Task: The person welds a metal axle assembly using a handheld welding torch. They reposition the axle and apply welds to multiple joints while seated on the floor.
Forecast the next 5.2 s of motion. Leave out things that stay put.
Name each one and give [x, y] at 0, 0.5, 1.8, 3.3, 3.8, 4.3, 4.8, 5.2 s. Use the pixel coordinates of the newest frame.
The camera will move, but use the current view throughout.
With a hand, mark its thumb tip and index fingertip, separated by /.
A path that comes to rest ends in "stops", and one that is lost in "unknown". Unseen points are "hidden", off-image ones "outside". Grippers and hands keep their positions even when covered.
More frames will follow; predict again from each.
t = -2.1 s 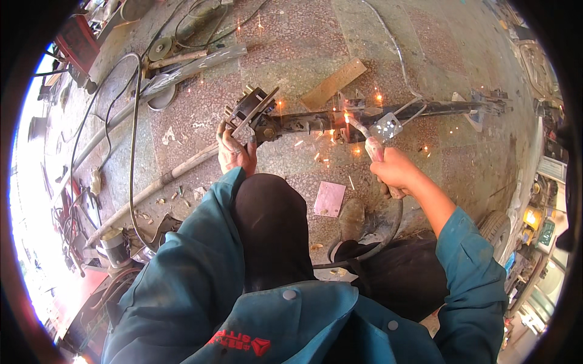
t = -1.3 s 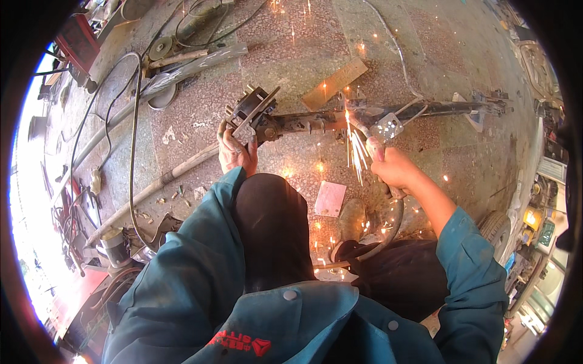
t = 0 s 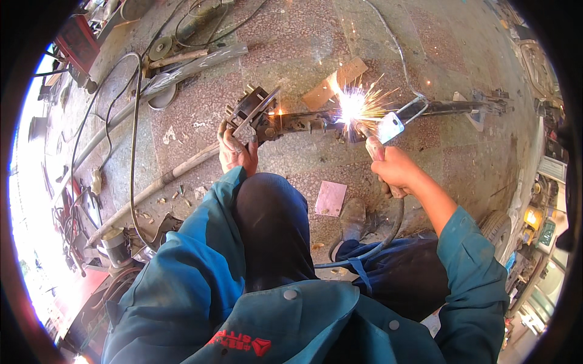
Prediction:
welding torch: [375, 148] [377, 149] [377, 149] [377, 150] [399, 140] [439, 166] [446, 174] [447, 184]
metal axle assembly with hub: [355, 117] [356, 117] [355, 118] [355, 117] [358, 117] [357, 114] [344, 96] [348, 99]
left hand: [253, 138]/[229, 126] [254, 138]/[230, 126] [253, 137]/[229, 125] [253, 137]/[228, 126] [254, 138]/[229, 126] [249, 129]/[223, 116] [225, 97]/[207, 90] [246, 64]/[249, 75]
right hand: [374, 167]/[377, 172] [377, 169]/[379, 171] [377, 169]/[379, 172] [377, 169]/[378, 171] [392, 157]/[394, 159] [431, 181]/[427, 177] [437, 189]/[431, 188] [438, 202]/[431, 193]

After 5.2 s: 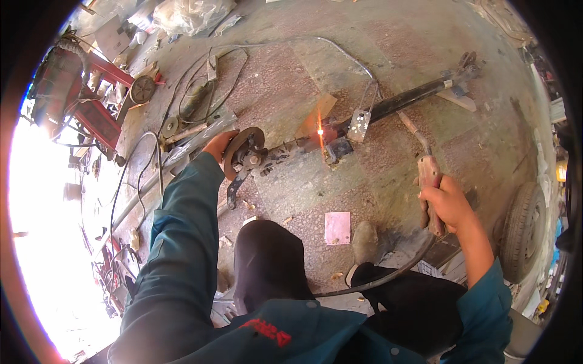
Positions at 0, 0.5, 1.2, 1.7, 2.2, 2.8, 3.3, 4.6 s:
welding torch: [428, 172] [432, 176] [428, 169] [421, 156] [411, 152] [396, 163] [400, 156] [369, 186]
metal axle assembly with hub: [332, 133] [334, 134] [337, 151] [338, 151] [339, 158] [348, 163] stops
left hand: [237, 128]/[243, 137] [242, 139]/[243, 145] [231, 149]/[239, 161] [249, 154]/[257, 159] [254, 167]/[260, 163] [273, 171]/[271, 171] [281, 172]/[279, 172] [276, 165]/[274, 169]
right hand: [423, 194]/[417, 189] [428, 195]/[421, 191] [423, 189]/[416, 180] [417, 178]/[408, 169] [408, 177]/[400, 172] [395, 185]/[399, 190] [399, 180]/[402, 186] [379, 203]/[387, 206]

